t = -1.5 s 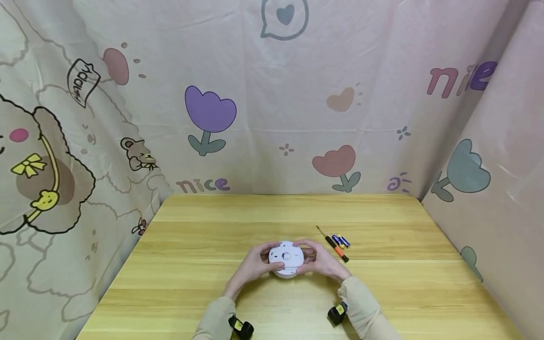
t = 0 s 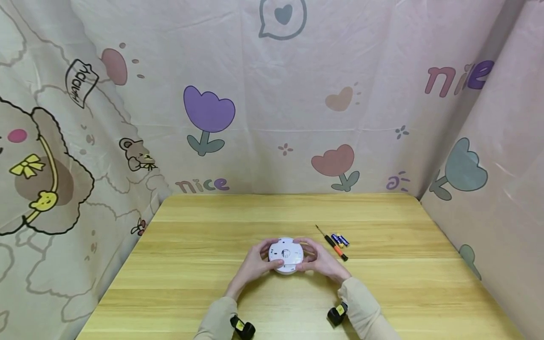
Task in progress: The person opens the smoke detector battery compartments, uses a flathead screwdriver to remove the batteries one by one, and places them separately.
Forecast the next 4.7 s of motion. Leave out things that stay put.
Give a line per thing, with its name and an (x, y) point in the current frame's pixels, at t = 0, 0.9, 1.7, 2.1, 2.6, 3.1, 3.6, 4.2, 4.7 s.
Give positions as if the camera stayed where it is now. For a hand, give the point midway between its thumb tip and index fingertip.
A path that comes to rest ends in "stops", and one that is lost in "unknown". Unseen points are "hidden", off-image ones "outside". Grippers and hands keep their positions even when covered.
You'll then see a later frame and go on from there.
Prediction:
white round smoke detector: (286, 256) (284, 252) (283, 247) (284, 247) (283, 245) (286, 246) (285, 252) stops
left hand: (276, 254) (273, 252) (271, 251) (271, 248) (271, 241) (270, 246) (270, 253) (272, 257) (273, 260)

